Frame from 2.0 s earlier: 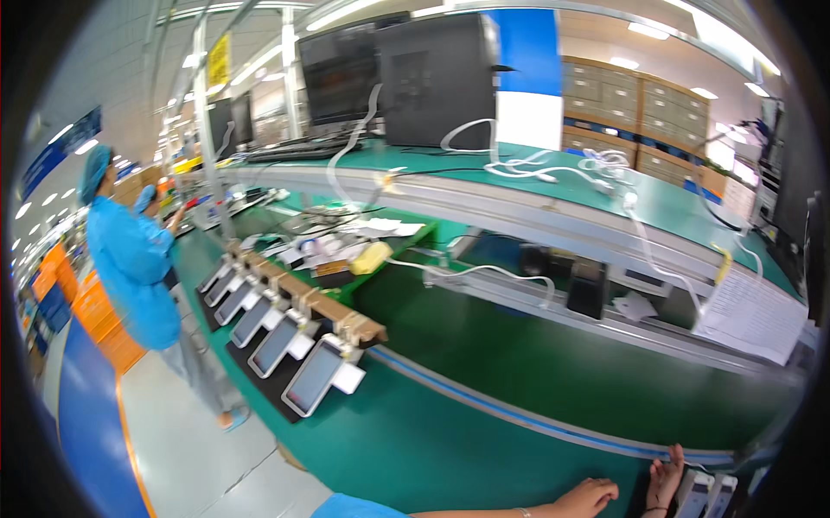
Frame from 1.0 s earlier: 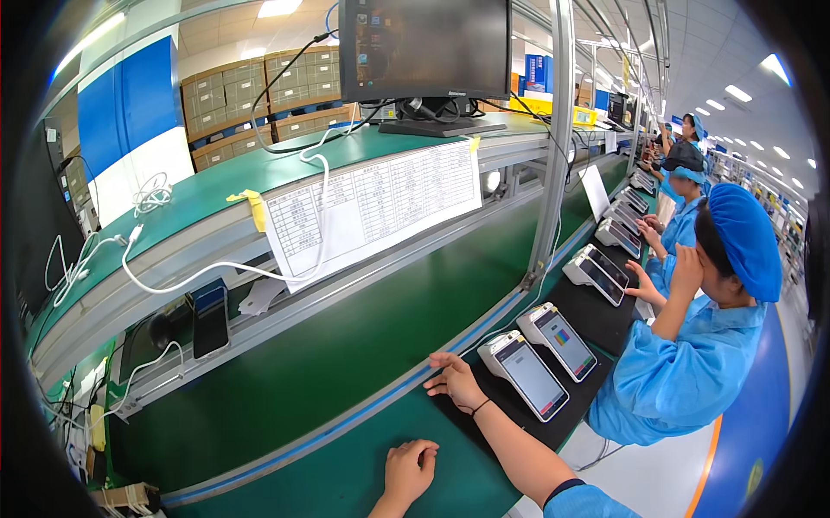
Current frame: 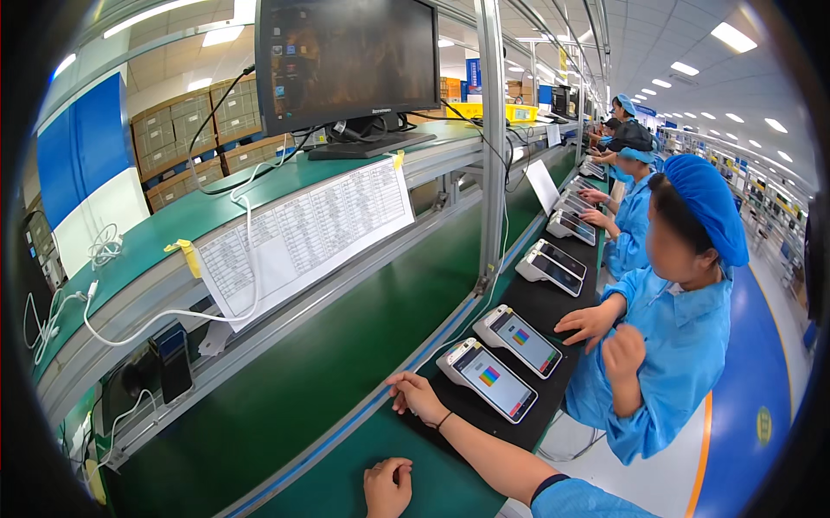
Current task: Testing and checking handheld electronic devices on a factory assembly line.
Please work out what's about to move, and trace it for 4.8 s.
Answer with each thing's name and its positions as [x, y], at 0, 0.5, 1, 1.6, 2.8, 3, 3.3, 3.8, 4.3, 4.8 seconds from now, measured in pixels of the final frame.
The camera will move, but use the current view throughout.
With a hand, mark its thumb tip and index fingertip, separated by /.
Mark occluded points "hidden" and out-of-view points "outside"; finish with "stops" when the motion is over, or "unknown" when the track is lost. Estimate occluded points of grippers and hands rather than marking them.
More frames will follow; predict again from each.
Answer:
white USB cable: [456, 337] [448, 338] [440, 342] stops
left hand: [406, 469]/[408, 465] [407, 467]/[409, 465] [405, 469]/[403, 466] [407, 462]/[398, 450] outside unknown
right hand: [398, 383]/[387, 384] [377, 379]/[370, 374] stops

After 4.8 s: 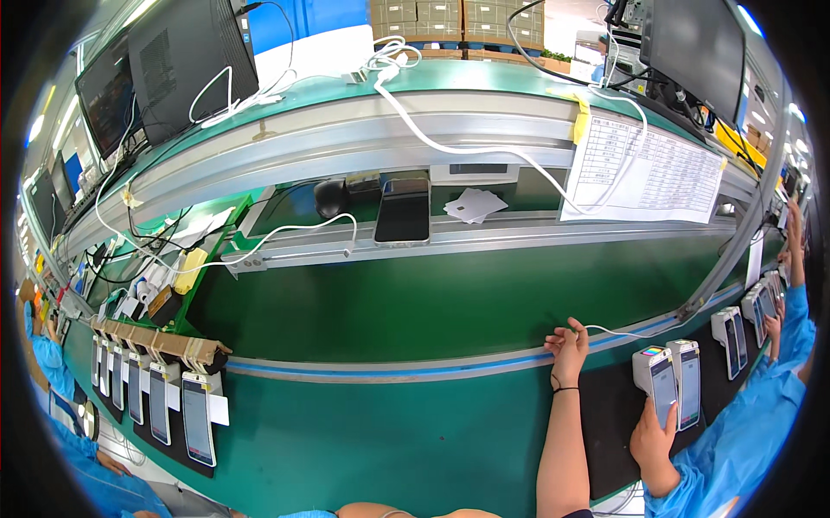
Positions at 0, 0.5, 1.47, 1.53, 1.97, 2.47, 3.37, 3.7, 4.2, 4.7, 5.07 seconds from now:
left hand: outside outside outside outside outside outside outside outside [573, 442]/[593, 423] [556, 426]/[568, 414] [554, 426]/[566, 413]
right hand: [568, 330]/[569, 320] [567, 329]/[568, 319] [566, 330]/[566, 320] [564, 329]/[565, 319] [563, 329]/[564, 320] [563, 329]/[563, 320] [558, 329]/[559, 319] [559, 328]/[559, 318] [554, 327]/[556, 317] [548, 325]/[549, 315] [548, 324]/[548, 314]

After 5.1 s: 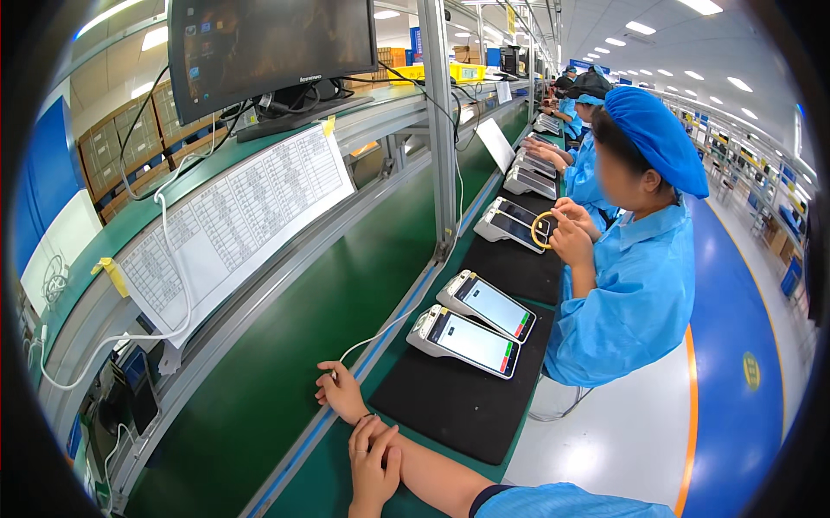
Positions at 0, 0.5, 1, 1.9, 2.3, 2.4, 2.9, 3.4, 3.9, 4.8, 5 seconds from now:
left hand: [397, 450]/[396, 432] [397, 449]/[394, 431] [398, 450]/[395, 432] [396, 449]/[395, 432] [396, 449]/[394, 432] [396, 449]/[395, 432] [396, 450]/[395, 432] [396, 450]/[396, 433] [398, 448]/[397, 430] [369, 439]/[359, 424] [370, 440]/[360, 427]

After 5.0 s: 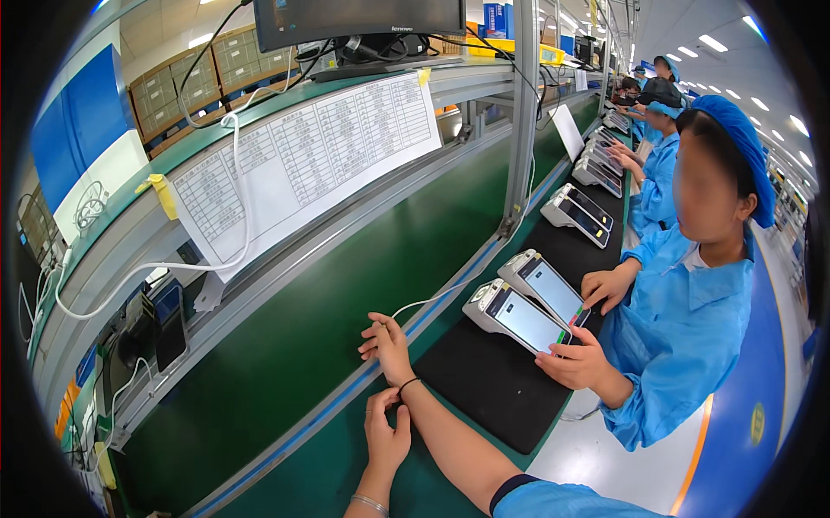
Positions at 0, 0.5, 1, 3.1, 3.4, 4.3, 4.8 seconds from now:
left hand: [404, 407]/[397, 392] [402, 406]/[393, 391] [390, 401]/[388, 396] [377, 397]/[375, 393] stops

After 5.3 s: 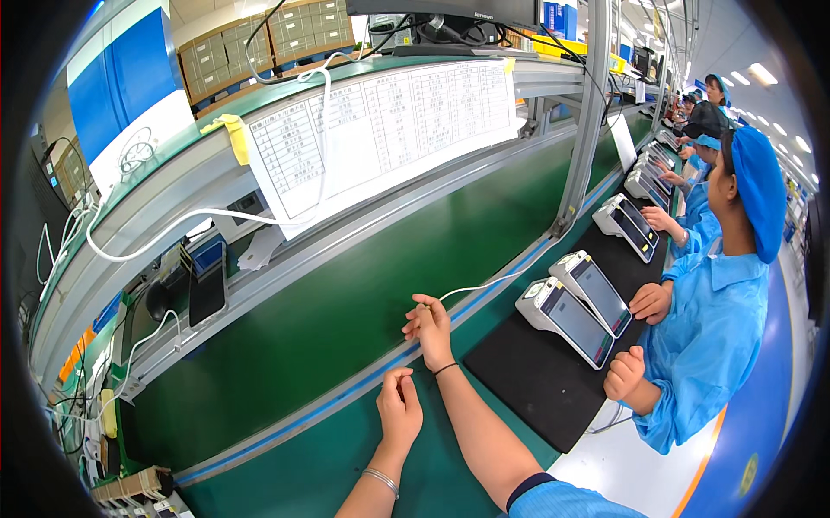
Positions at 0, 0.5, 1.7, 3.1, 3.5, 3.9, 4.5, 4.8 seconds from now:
left hand: [409, 378]/[410, 373] [432, 383]/[424, 370] [426, 381]/[420, 381] [404, 377]/[398, 375] [406, 378]/[397, 373] [406, 379]/[394, 374] [422, 365]/[414, 365] [421, 362]/[413, 361]
right hand: [420, 307]/[414, 298] [415, 308]/[409, 300] [414, 306]/[403, 303] [396, 312]/[390, 306] [399, 313]/[393, 307] [403, 312]/[394, 308] [425, 299]/[415, 296] [428, 296]/[418, 294]

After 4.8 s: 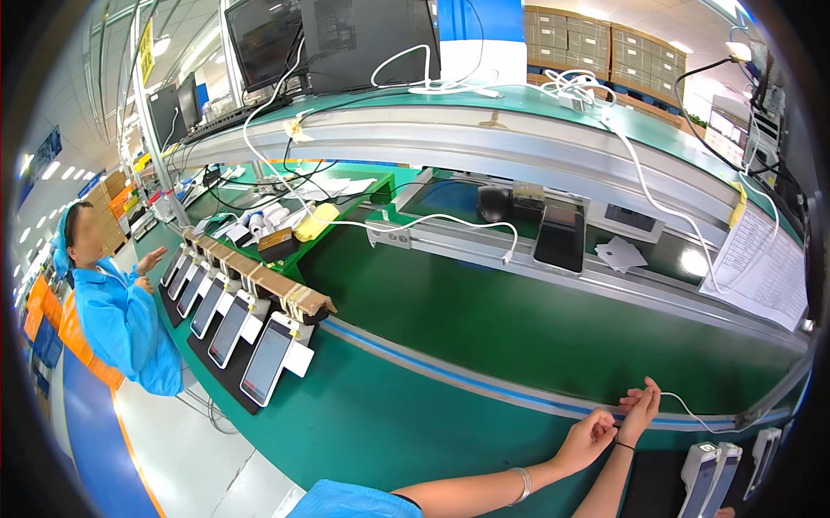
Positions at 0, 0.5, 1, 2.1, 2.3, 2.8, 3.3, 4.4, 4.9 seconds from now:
left hand: [616, 428]/[611, 423] [604, 429]/[601, 424] [545, 459]/[548, 455] [543, 466]/[545, 463] stops

